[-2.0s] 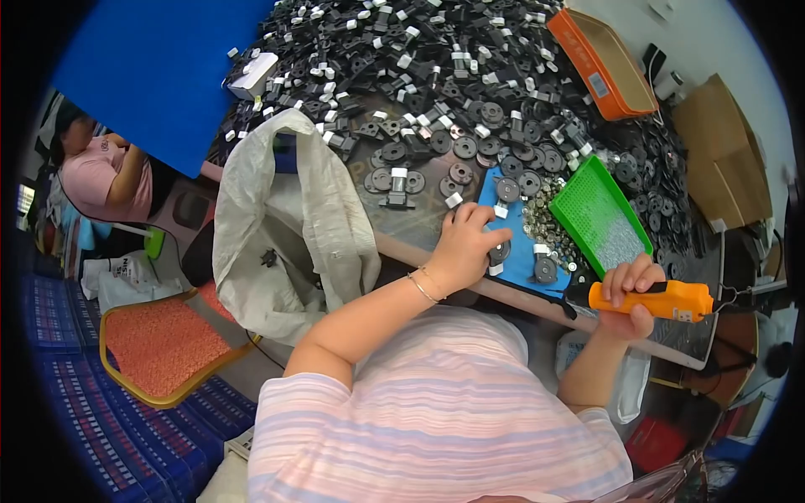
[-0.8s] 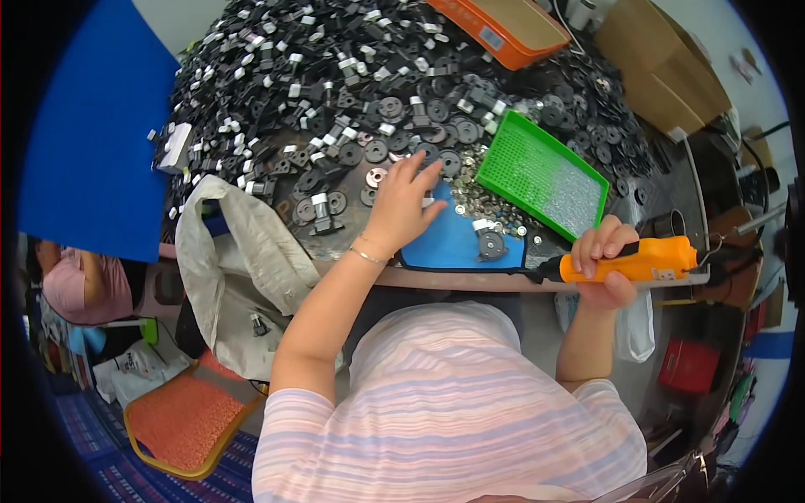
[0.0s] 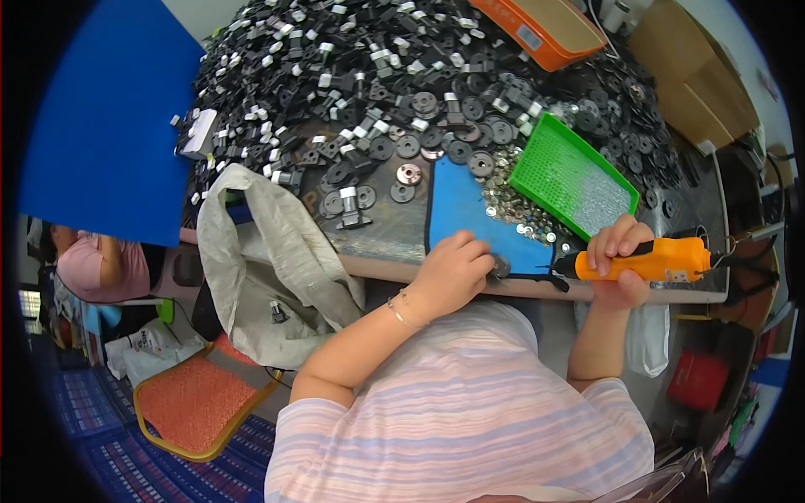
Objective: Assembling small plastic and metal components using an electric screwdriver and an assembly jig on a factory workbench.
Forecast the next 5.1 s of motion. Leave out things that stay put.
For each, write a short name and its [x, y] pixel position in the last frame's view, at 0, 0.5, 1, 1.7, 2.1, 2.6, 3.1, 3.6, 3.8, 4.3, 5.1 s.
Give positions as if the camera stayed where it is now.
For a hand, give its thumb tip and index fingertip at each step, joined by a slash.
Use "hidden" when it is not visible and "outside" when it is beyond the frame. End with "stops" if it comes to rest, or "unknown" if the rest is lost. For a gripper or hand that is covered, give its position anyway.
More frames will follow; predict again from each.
orange electric screwdriver: [642, 262] [643, 244] [652, 240] [663, 235] [668, 257] [678, 238] stops
assembled black bracket with disc: [497, 267] [272, 301] hidden hidden hidden hidden hidden hidden hidden hidden hidden
black bracket with white tip: [350, 206] [350, 206] [388, 221] [448, 244] [457, 237] [457, 237] [457, 237] [457, 237] [457, 237] [462, 238] [478, 239]
black bracket with white tip: [353, 221] [353, 221] [400, 222] [479, 223] [496, 236] [496, 236] [496, 236] [496, 236] [496, 236] [499, 236] [503, 236]
black bracket with white tip: hidden hidden hidden hidden hidden hidden hidden [441, 189] [445, 193] [457, 204] [457, 204]
black bracket with white tip: hidden hidden hidden hidden hidden hidden hidden [401, 190] [404, 217] [396, 237] [449, 260]
left hand: [477, 277]/[490, 265] [269, 308]/[260, 293] [363, 211]/[370, 202] [467, 213]/[459, 214] [440, 202]/[424, 180] [389, 104]/[343, 67] [383, 98]/[372, 78] [419, 209]/[409, 178] [426, 232]/[415, 203] [406, 258]/[387, 230] [439, 237]/[440, 245]
right hand: [624, 283]/[625, 250] [635, 259]/[633, 228] unknown

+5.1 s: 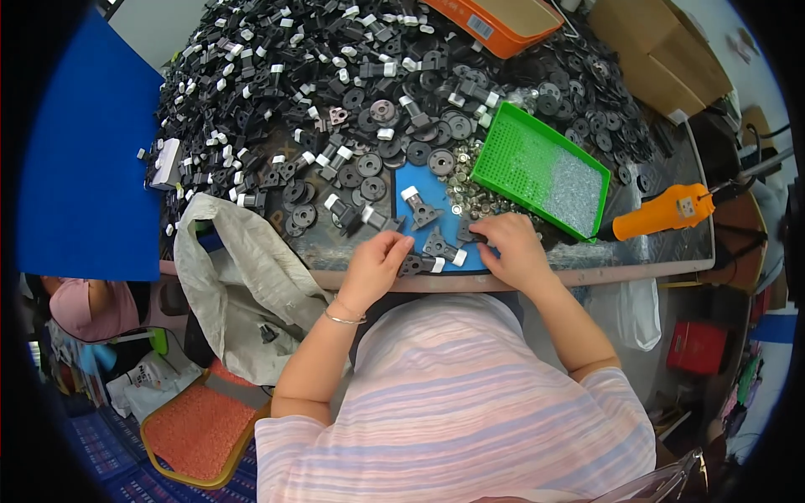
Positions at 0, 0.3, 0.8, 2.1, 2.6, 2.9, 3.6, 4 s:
black bracket with white tip: [470, 234] hidden hidden hidden hidden hidden [488, 236] [488, 236]
black bracket with white tip: [381, 220] [381, 220] [369, 197] [405, 221] stops
left hand: [407, 242]/[410, 249] [390, 250]/[385, 245] [395, 236]/[402, 212] [396, 240]/[394, 230] [379, 243]/[375, 238] [378, 243]/[375, 239] [381, 248]/[378, 243] [382, 248]/[379, 244]
right hand: [484, 249]/[478, 230] [469, 239]/[454, 221] [445, 213]/[426, 201] [434, 195]/[427, 190] [437, 199]/[424, 186] [440, 201]/[422, 184] [442, 198]/[427, 182] [442, 205]/[432, 187]

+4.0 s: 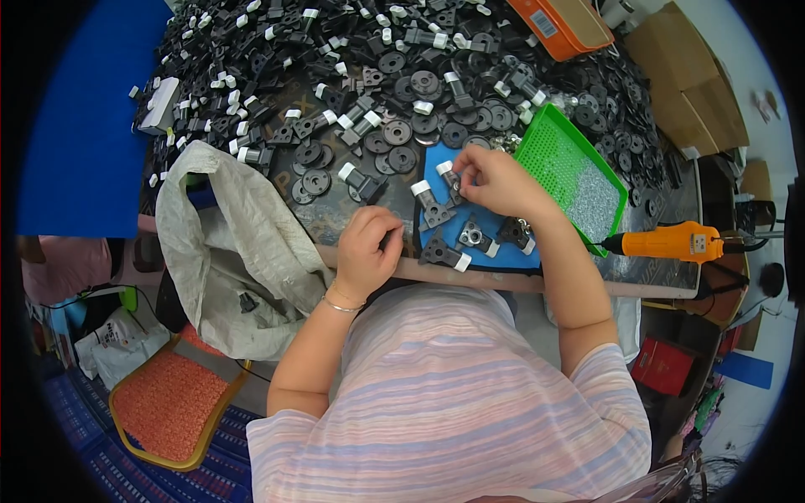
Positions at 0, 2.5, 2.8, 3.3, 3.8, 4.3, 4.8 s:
right hand: [467, 193]/[459, 172] [478, 158]/[475, 158] [486, 166]/[483, 162] [480, 233]/[486, 221] [479, 233]/[482, 221] [504, 183]/[503, 183] [513, 185]/[512, 185]

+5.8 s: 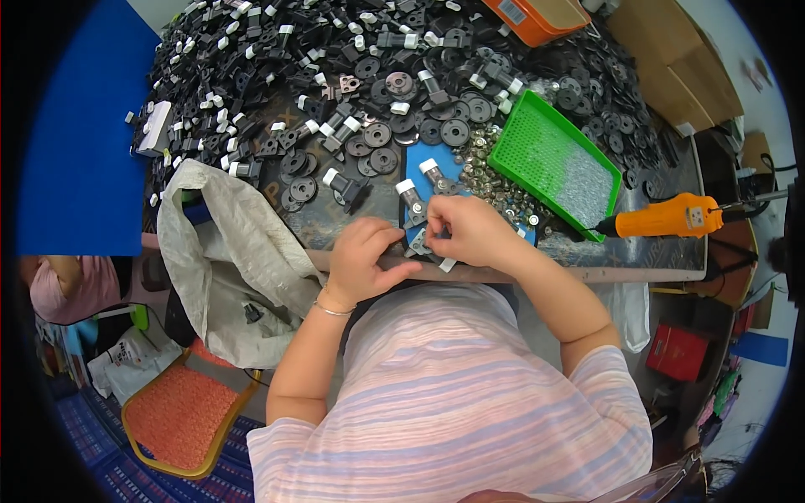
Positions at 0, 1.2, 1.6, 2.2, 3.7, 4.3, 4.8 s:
left hand: [414, 261]/[400, 237] [410, 259]/[399, 252] stops
right hand: [433, 240]/[442, 228] [424, 241]/[429, 222] [426, 246]/[432, 228] [425, 244]/[428, 232] [480, 187]/[478, 184] [511, 223]/[520, 215] [505, 221]/[520, 211]

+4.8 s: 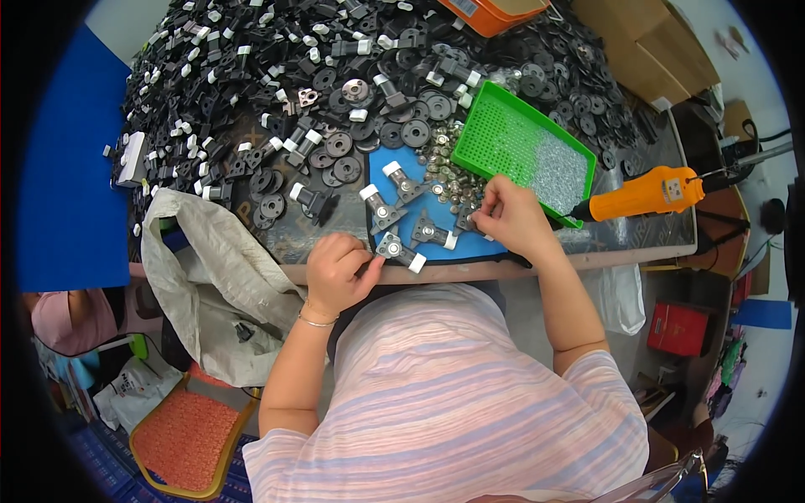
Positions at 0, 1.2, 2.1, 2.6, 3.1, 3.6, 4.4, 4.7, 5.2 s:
black plastic disc: [346, 170] hidden [457, 224] [470, 224] stops
black plastic disc: [416, 133] [416, 133] [416, 133] [416, 133] [416, 133] [419, 134] [412, 182] [408, 186] [406, 186]
right hand: [478, 217]/[492, 205] [485, 213]/[490, 205] [456, 243]/[466, 202] [470, 242]/[466, 205] [467, 236]/[466, 195] [432, 149]/[419, 119] [428, 192]/[403, 169] [426, 196]/[393, 176] [422, 154]/[404, 125]

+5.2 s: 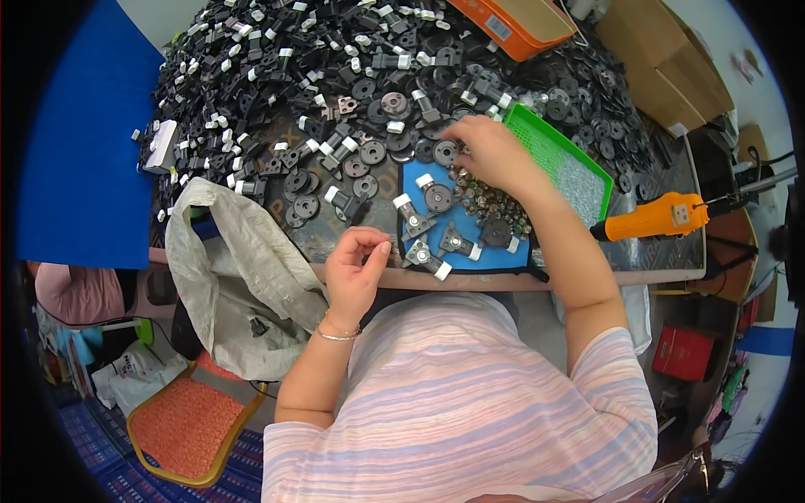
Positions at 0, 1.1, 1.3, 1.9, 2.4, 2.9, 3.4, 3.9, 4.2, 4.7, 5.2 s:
black plastic disc: [447, 152] [415, 221] stops
black plastic disc: hidden hidden hidden hidden [458, 125] [453, 140] [460, 241] [443, 271] [451, 278] [456, 240] [461, 239]
right hand: [453, 169]/[438, 139] [422, 242]/[431, 206] [426, 238]/[410, 205] [430, 237]/[412, 209] [458, 144]/[461, 117] [458, 154]/[457, 148] [481, 249]/[479, 249] [448, 299]/[441, 291] [453, 298]/[453, 261] [456, 261]/[457, 223] [463, 259]/[460, 223]

